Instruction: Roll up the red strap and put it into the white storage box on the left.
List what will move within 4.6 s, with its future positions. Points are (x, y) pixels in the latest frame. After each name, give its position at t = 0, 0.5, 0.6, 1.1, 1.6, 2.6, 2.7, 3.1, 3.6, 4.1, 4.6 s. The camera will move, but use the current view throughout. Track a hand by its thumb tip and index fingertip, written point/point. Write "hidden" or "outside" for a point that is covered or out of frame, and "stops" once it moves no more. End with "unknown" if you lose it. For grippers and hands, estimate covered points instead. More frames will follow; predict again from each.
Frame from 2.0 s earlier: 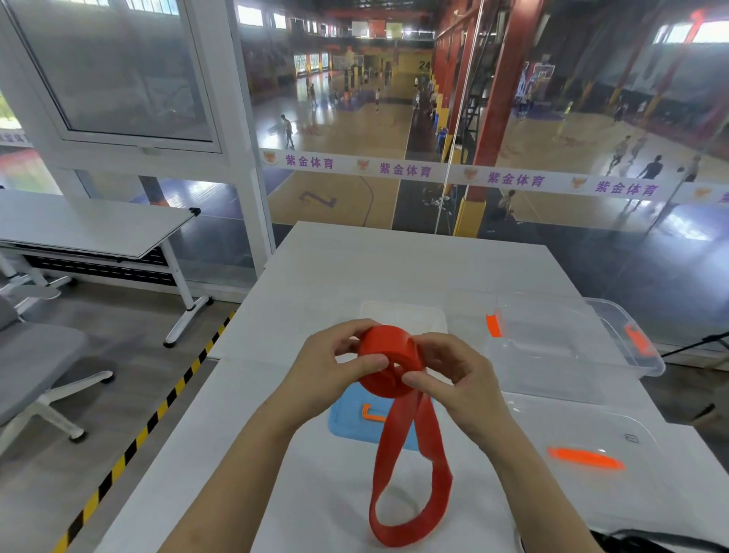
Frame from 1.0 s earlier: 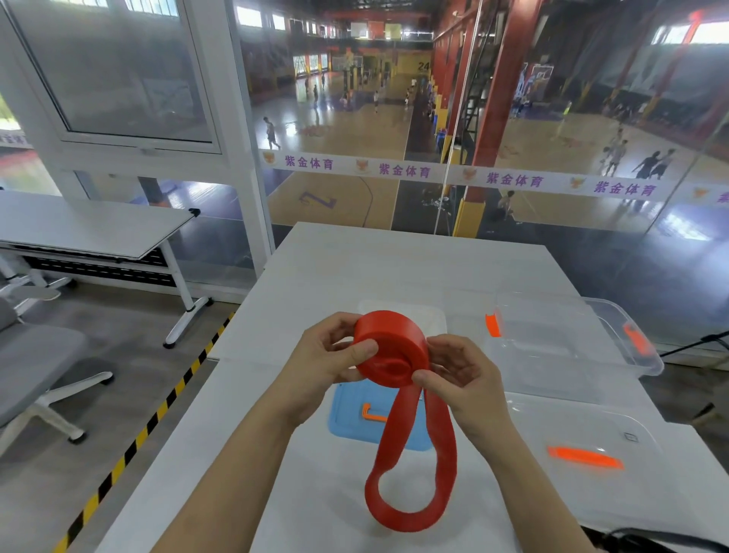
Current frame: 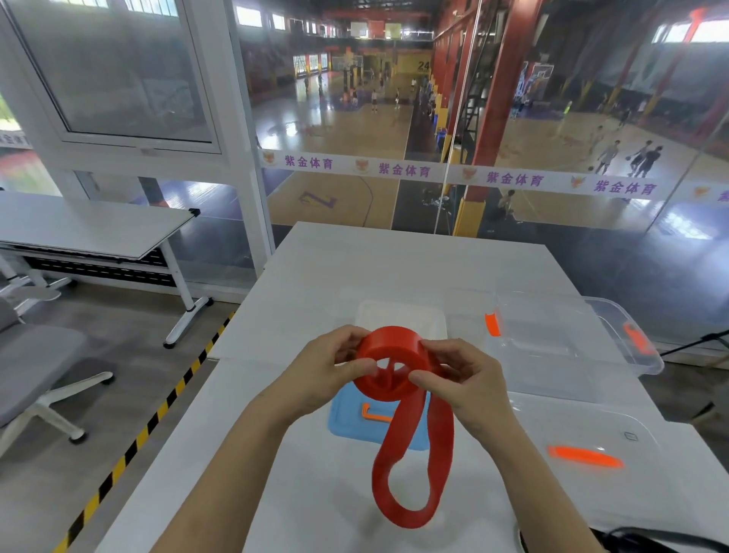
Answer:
red strap: (394, 379) (395, 363) (395, 359) (395, 375) (400, 366) (395, 383) (397, 379) (396, 370) (395, 378) (377, 347) (367, 350)
left hand: (377, 360)/(379, 339) (382, 346)/(382, 322) (380, 340)/(380, 318) (386, 356)/(390, 326) (378, 346)/(382, 324) (389, 369)/(394, 343) (385, 361)/(391, 339) (377, 352)/(381, 334) (384, 360)/(389, 340) (359, 331)/(356, 312) (347, 335)/(344, 318)
right hand: (409, 373)/(419, 343) (414, 369)/(425, 338) (413, 371)/(426, 340) (408, 371)/(414, 345) (416, 367)/(424, 341) (402, 376)/(409, 351) (405, 376)/(417, 342) (414, 367)/(422, 343) (414, 383)/(422, 338) (430, 386)/(442, 355) (448, 372)/(448, 369)

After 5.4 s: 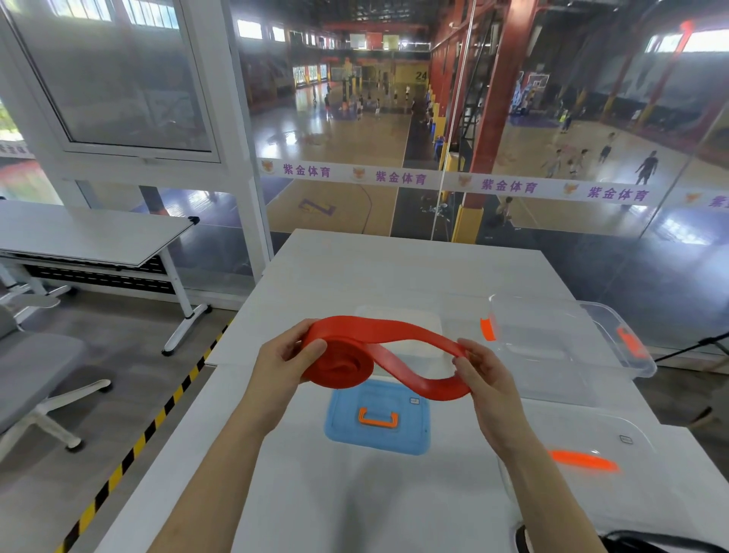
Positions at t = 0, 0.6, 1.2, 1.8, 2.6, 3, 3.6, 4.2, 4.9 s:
red strap: (355, 355) (367, 367) (370, 367) (369, 356) (370, 355) (355, 381) (341, 389) (379, 337) (384, 309)
left hand: (324, 338)/(330, 322) (355, 352)/(354, 324) (361, 347)/(358, 326) (344, 335)/(355, 324) (350, 347)/(354, 333) (344, 374)/(345, 341) (332, 378)/(338, 363) (363, 330)/(368, 323) (369, 308)/(373, 311)
right hand: (452, 357)/(456, 342) (389, 373)/(391, 345) (395, 371)/(395, 350) (396, 364)/(403, 343) (403, 368)/(408, 343) (377, 379)/(380, 360) (365, 392)/(373, 365) (396, 344)/(398, 319) (397, 315)/(404, 298)

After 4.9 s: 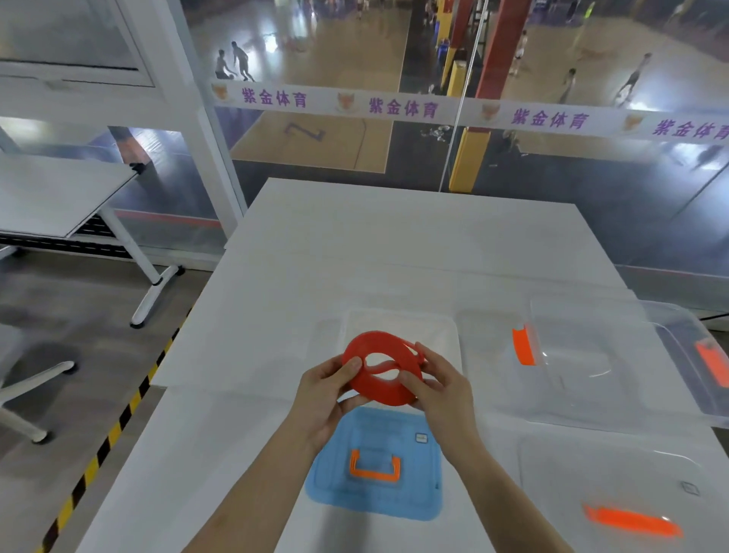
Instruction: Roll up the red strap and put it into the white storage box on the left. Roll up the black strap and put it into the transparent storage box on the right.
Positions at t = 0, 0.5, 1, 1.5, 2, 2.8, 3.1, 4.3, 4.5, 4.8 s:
red strap: (384, 367) (388, 338) (372, 354) (374, 357) (380, 352) stops
left hand: (359, 361)/(367, 360) (342, 331)/(337, 316) (371, 347)/(340, 322) (372, 345)/(341, 321) (360, 351)/(341, 325) outside/(483, 541) outside outside outside outside
right hand: (403, 372)/(415, 342) (402, 341)/(411, 327) (384, 355)/(387, 343) (386, 354)/(396, 348) (398, 343)/(401, 334) outside outside outside outside outside

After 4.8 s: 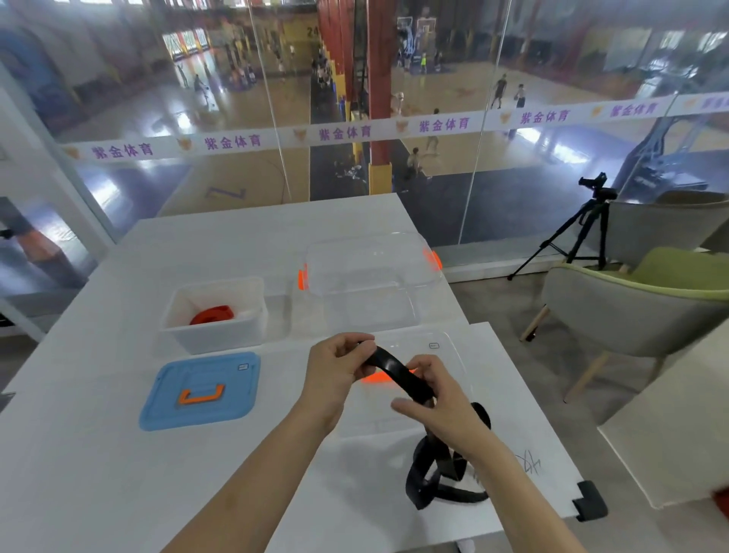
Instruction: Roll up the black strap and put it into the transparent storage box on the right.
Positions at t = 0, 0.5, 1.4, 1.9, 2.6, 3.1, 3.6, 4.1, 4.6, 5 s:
black strap: (437, 439) (439, 434) (432, 451) (431, 463) (408, 445) (400, 438) (399, 429) (399, 416) (406, 433) (398, 429)
left hand: (370, 345)/(374, 341) (342, 351)/(350, 348) (366, 380)/(375, 371) (383, 395)/(371, 391) (360, 374)/(362, 355) (359, 358)/(367, 338) (354, 344)/(358, 325) (357, 347)/(357, 326) (384, 376)/(387, 351) (387, 379)/(392, 371)
right hand: (398, 399)/(408, 372) (405, 377)/(408, 360) (393, 385)/(393, 375) (380, 391)/(391, 380) (398, 369)/(396, 355) (393, 374)/(394, 359) (397, 384)/(400, 366) (409, 362)/(417, 345) (400, 376)/(400, 362) (397, 382)/(403, 370)

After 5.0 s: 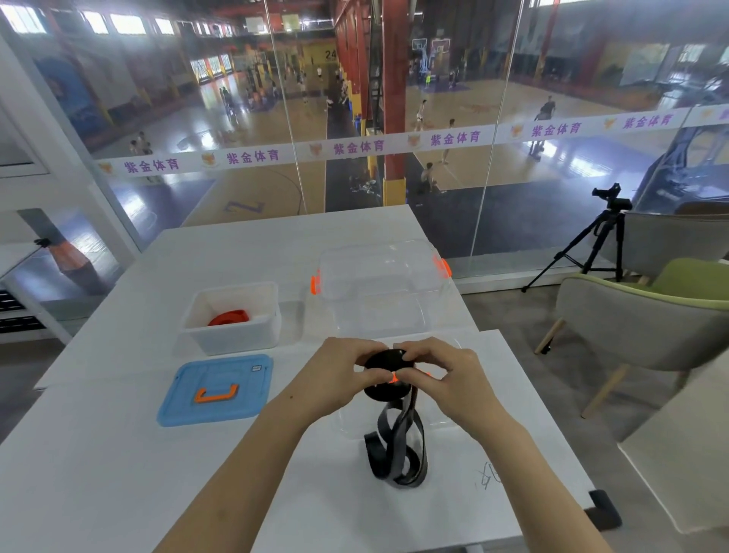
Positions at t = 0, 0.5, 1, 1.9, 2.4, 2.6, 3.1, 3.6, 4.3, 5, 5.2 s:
black strap: (396, 408) (396, 388) (397, 383) (397, 383) (398, 375) (397, 377) (389, 377) (389, 379) (394, 363) (401, 357) (402, 362)
left hand: (391, 370)/(396, 363) (373, 345)/(388, 333) (367, 351)/(373, 328) (371, 352)/(376, 331) (362, 339)/(373, 321) (367, 365)/(375, 344) (376, 354)/(383, 336) (376, 368)/(379, 330) (370, 353)/(374, 329) (374, 348)/(384, 333) (376, 345)/(379, 308)
right hand: (400, 373)/(405, 361) (404, 368)/(409, 350) (405, 358)/(406, 344) (403, 371)/(403, 348) (409, 365)/(405, 343) (411, 366)/(410, 344) (400, 376)/(396, 347) (404, 376)/(396, 357) (413, 362)/(410, 340) (419, 352)/(416, 328) (415, 350)/(411, 330)

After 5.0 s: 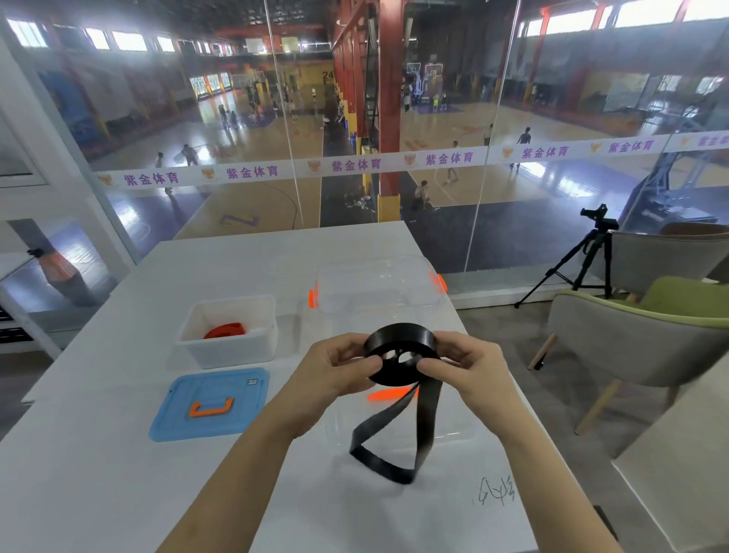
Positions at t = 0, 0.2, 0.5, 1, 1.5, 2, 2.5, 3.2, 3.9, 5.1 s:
black strap: (403, 369) (404, 375) (398, 380) (397, 375) (397, 372) (401, 366) (404, 379) (409, 384) (405, 359) (399, 374)
left hand: (377, 360)/(386, 346) (379, 358)/(382, 322) (380, 355)/(390, 336) (374, 348)/(384, 331) (375, 347)/(384, 328) (377, 339)/(381, 321) (377, 356)/(384, 334) (394, 364)/(405, 355) (371, 341)/(374, 328) (379, 352)/(383, 336)
right hand: (420, 365)/(418, 341) (417, 363)/(414, 343) (411, 373)/(408, 347) (423, 364)/(416, 339) (410, 371)/(414, 342) (419, 356)/(426, 340) (422, 369)/(428, 351) (419, 376)/(423, 345) (422, 356)/(426, 332) (425, 355)/(422, 337)

